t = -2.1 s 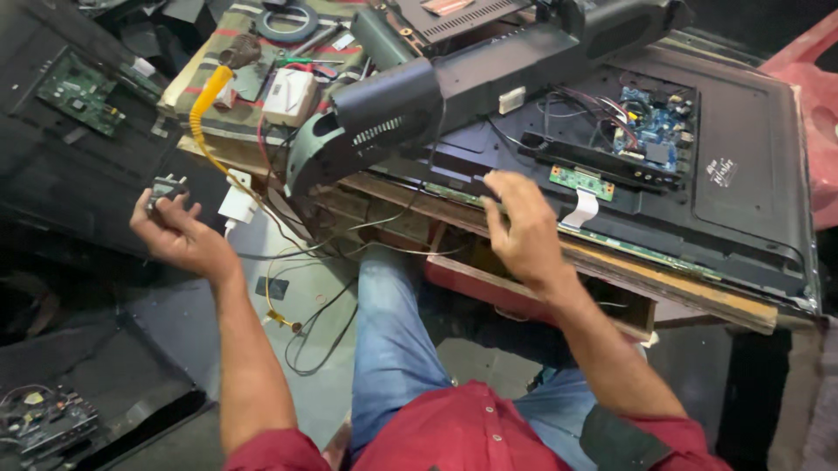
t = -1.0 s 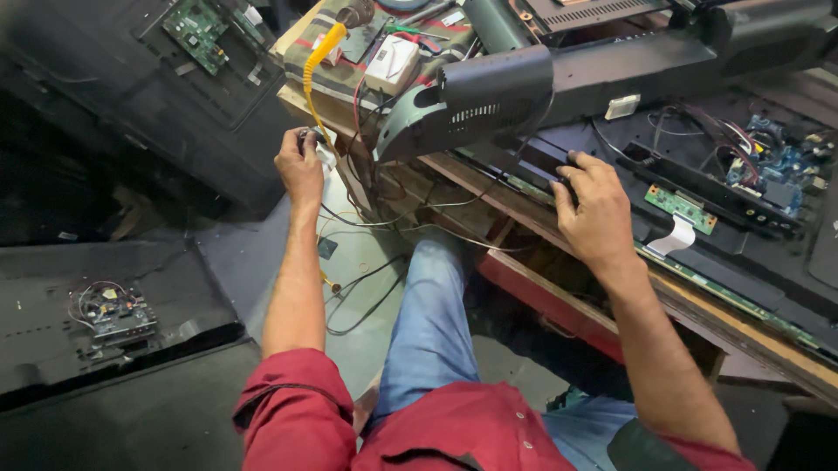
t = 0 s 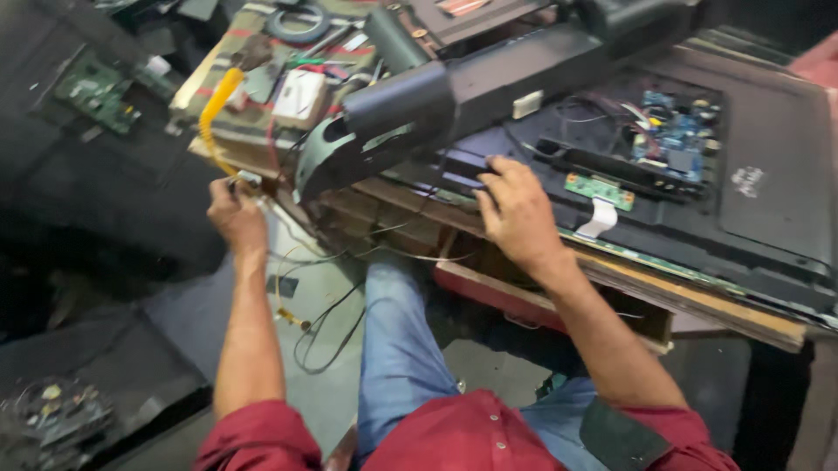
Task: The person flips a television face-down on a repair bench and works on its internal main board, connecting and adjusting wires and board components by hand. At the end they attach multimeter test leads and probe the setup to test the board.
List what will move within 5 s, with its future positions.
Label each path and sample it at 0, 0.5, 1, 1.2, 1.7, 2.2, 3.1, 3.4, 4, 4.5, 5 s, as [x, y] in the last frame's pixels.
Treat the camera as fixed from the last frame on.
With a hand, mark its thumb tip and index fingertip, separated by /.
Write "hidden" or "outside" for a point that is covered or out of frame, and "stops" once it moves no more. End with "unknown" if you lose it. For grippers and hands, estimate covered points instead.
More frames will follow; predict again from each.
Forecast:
left hand: [236, 173]/[234, 173] [234, 175]/[231, 175] [242, 173]/[234, 169] [241, 173]/[234, 168] [240, 173]/[239, 169] [240, 174]/[238, 171] [234, 172]/[230, 173] [241, 171]/[234, 170] [210, 155]/[191, 139] [551, 93]/[536, 25] [558, 96]/[534, 58]

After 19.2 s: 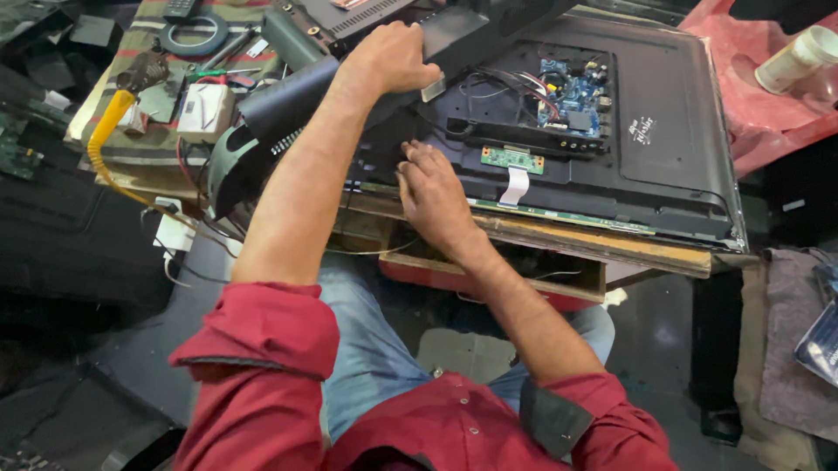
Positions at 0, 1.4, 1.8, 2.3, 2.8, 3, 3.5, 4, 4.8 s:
white charger adapter: [175, 232] [175, 232] [175, 232] [152, 237] [152, 237] [150, 245] [163, 247] hidden hidden
left hand: [439, 64]/[415, 45] [443, 71]/[422, 37] [144, 194]/[148, 186] [139, 217]/[145, 213] [141, 214]/[141, 197] [145, 229]/[147, 212] [154, 227]/[154, 209] [149, 214]/[151, 198] [138, 201]/[151, 191]
right hand: [401, 179]/[402, 168] [403, 178]/[404, 168] [408, 168]/[407, 160] [398, 169]/[396, 159] [393, 170]/[391, 160] [393, 170]/[393, 161] [390, 168]/[390, 161] [381, 167]/[382, 160] [379, 165]/[379, 157]

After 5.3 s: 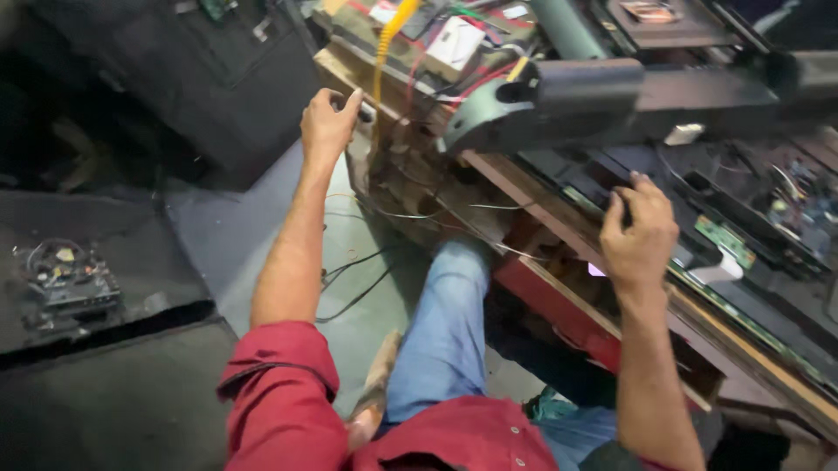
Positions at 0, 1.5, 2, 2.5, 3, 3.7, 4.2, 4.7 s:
left hand: [364, 79]/[344, 90] [368, 119]/[372, 113] [369, 109]/[365, 108] [373, 100]/[365, 101] [353, 122]/[341, 112] [613, 180]/[631, 173] [669, 202]/[677, 194] [668, 200]/[673, 197]
right hand: [616, 198]/[620, 191] [620, 204]/[625, 194] [618, 203]/[624, 195] [619, 201]/[625, 192] [620, 211]/[628, 203] [822, 309]/[828, 299] outside outside

